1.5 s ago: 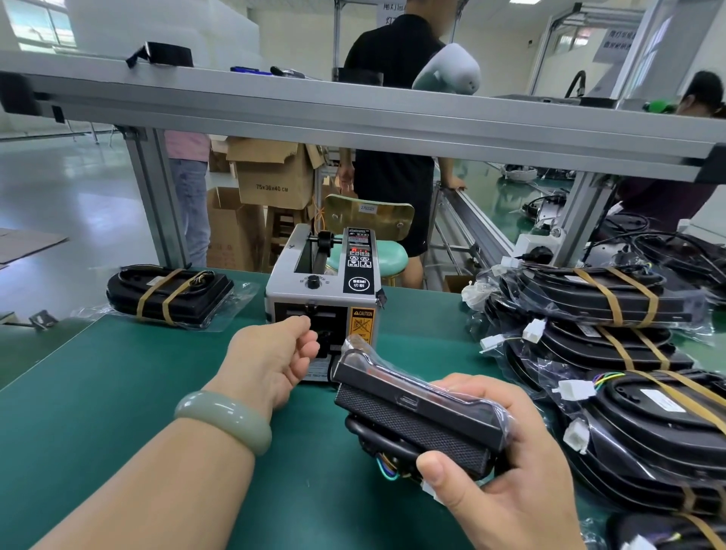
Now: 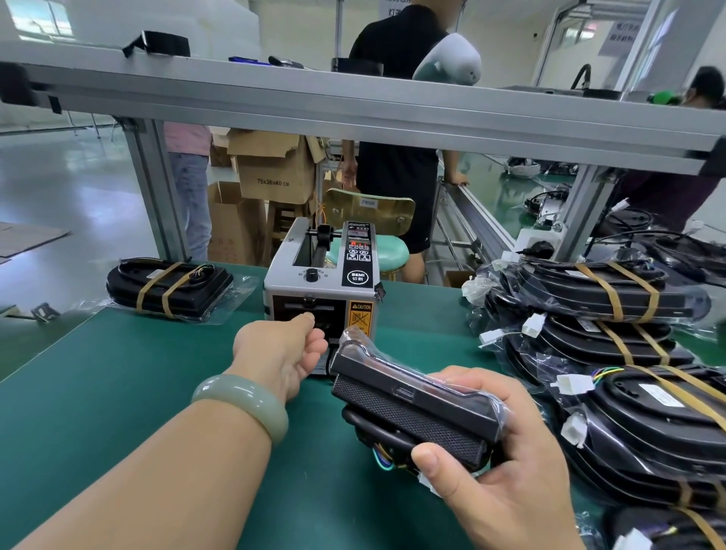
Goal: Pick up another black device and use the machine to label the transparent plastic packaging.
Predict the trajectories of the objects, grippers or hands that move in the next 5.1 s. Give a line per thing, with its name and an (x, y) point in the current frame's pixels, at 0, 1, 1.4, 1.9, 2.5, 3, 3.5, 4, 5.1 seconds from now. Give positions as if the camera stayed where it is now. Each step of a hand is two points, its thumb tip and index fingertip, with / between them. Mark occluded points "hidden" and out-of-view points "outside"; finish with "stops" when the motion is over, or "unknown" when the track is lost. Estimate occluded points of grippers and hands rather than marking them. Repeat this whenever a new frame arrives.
black device in clear plastic wrap: (414, 408) (412, 411) (418, 409) (421, 410) (422, 409) (422, 408) (393, 478) (394, 467) (404, 463)
small piece of black tape: hidden hidden hidden hidden hidden (297, 310) (423, 357) (413, 365) (421, 374)
left hand: (309, 314)/(311, 328) (302, 316)/(305, 325) (291, 325)/(301, 329) (314, 312)/(305, 307) (304, 322)/(314, 332) (296, 312)/(296, 307) (397, 324)/(388, 342) (383, 346)/(382, 350) (397, 333)/(392, 343)
right hand: (417, 448)/(445, 378) (415, 446)/(443, 380) (419, 444)/(445, 379) (421, 440)/(450, 374) (423, 437)/(452, 374) (425, 436)/(454, 372) (413, 452)/(416, 378) (411, 453)/(423, 363) (425, 444)/(426, 367)

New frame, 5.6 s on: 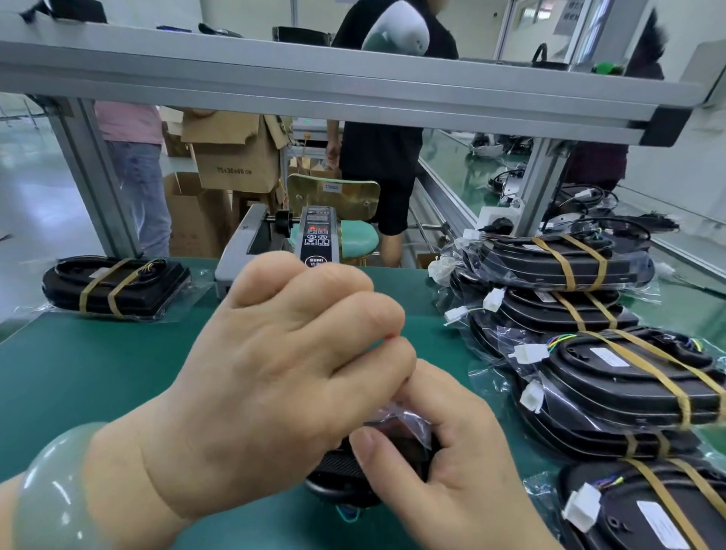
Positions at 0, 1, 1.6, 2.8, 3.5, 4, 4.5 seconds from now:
black device in clear plastic wrap: (369, 459) (352, 439) (368, 448) (399, 401) (404, 400) (414, 393) (409, 394)
small piece of black tape: (380, 363) (393, 377) (396, 388) hidden hidden hidden hidden
left hand: (371, 334)/(379, 347) (387, 346)/(393, 328) (395, 388)/(398, 364) (380, 366)/(370, 412) (388, 360)/(396, 376) (367, 328)/(327, 306) (415, 379)/(380, 345)
right hand: (360, 420)/(340, 388) (361, 414)/(356, 369) (358, 411)/(349, 397) (420, 380)/(422, 343) (424, 376)/(422, 343) (443, 369)/(442, 338) (437, 373)/(440, 325)

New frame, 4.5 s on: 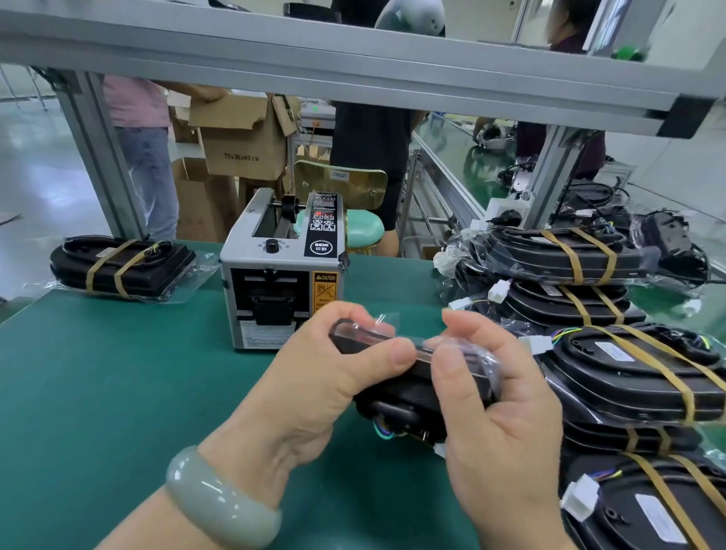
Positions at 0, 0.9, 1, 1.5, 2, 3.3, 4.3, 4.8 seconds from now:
black device in clear plastic wrap: (411, 376) (380, 398) (380, 397) (362, 406) (355, 407) (358, 410) (353, 413) (353, 413)
left hand: (417, 362)/(383, 328) (319, 342)/(333, 337) (329, 336)/(331, 341) (313, 301)/(320, 313) (265, 297)/(270, 301) (274, 318)/(273, 348) (304, 368)/(317, 368) (304, 366)/(315, 370)
right hand: (441, 355)/(445, 309) (379, 449)/(386, 368) (376, 451)/(384, 367) (355, 461)/(333, 349) (356, 473)/(330, 357) (367, 478)/(343, 359) (362, 486)/(342, 368) (362, 485)/(342, 368)

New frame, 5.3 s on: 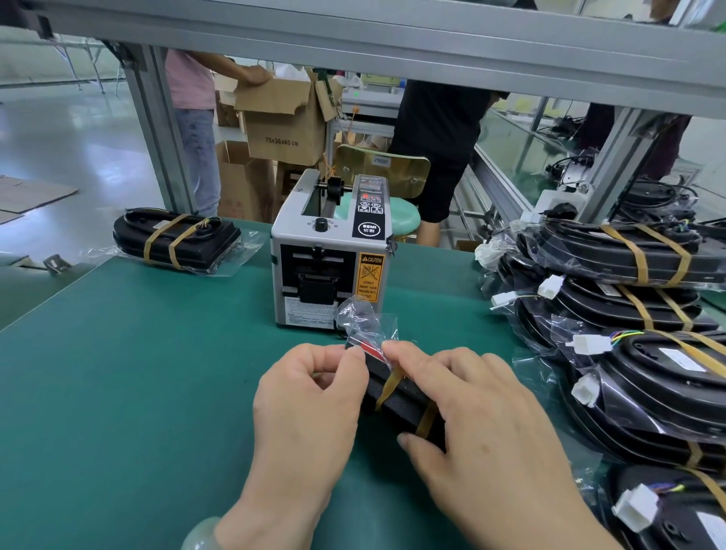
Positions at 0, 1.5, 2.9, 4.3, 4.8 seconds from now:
black device in clear plastic wrap: (397, 392) (440, 391) (456, 364) (445, 372) (447, 373)
left hand: (355, 342)/(360, 360) (367, 335)/(382, 323) (312, 269)/(320, 275) (421, 328)/(435, 358) (422, 336)/(443, 356)
right hand: (399, 471)/(384, 353) (477, 490)/(459, 364) (467, 395)/(483, 315) (436, 412)/(442, 343) (425, 414)/(438, 352)

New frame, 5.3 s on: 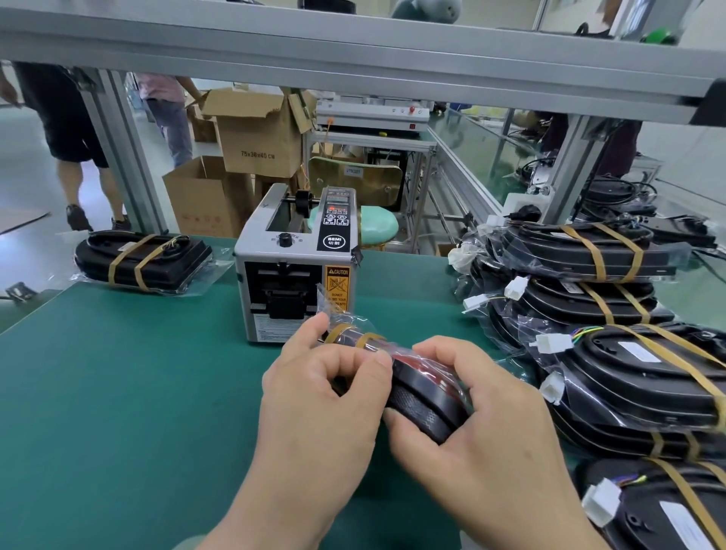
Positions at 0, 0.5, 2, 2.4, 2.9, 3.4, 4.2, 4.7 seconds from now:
black device in clear plastic wrap: (406, 386) (394, 386) (405, 392) (423, 379) (418, 376) (417, 375) (405, 378) (405, 382)
left hand: (386, 353)/(403, 359) (373, 342)/(338, 302) (375, 420)/(383, 333) (320, 341)/(327, 309) (281, 286)/(287, 289) (282, 282)/(285, 289) (322, 275)/(319, 296) (364, 350)/(359, 387)
right hand: (383, 425)/(396, 365) (379, 430)/(393, 364) (376, 425)/(381, 316) (398, 415)/(408, 329) (395, 415)/(401, 337) (396, 415)/(415, 326) (398, 422)/(394, 341) (400, 417)/(396, 335)

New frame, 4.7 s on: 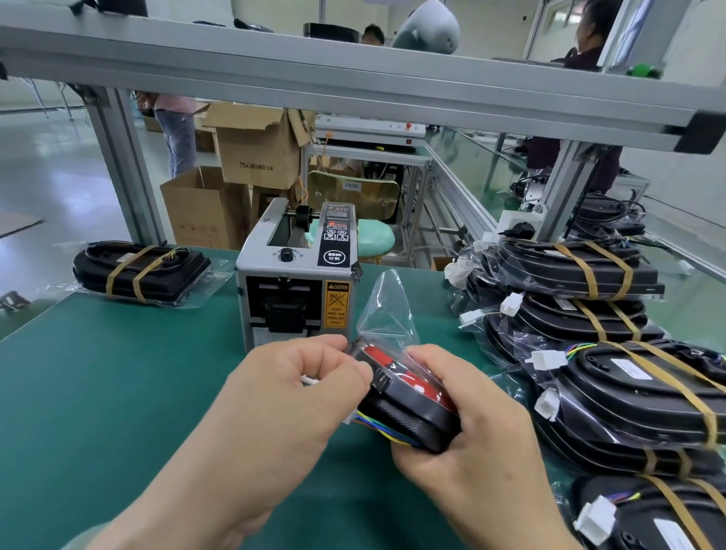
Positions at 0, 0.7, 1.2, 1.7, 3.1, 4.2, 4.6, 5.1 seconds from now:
black device in clear plastic wrap: (406, 399) (406, 398) (405, 399) (404, 400) (398, 403) (390, 404) (385, 393) (380, 421)
left hand: (367, 368)/(361, 405) (372, 365)/(381, 389) (373, 368)/(379, 401) (374, 366)/(384, 386) (379, 369)/(345, 340) (382, 368)/(356, 334) (317, 344)/(293, 319) (360, 365)/(360, 365)
right hand: (400, 434)/(397, 352) (399, 435)/(396, 351) (397, 436)/(397, 352) (397, 437)/(394, 353) (392, 435)/(387, 358) (359, 473)/(398, 320) (424, 439)/(409, 357) (407, 512)/(385, 383)

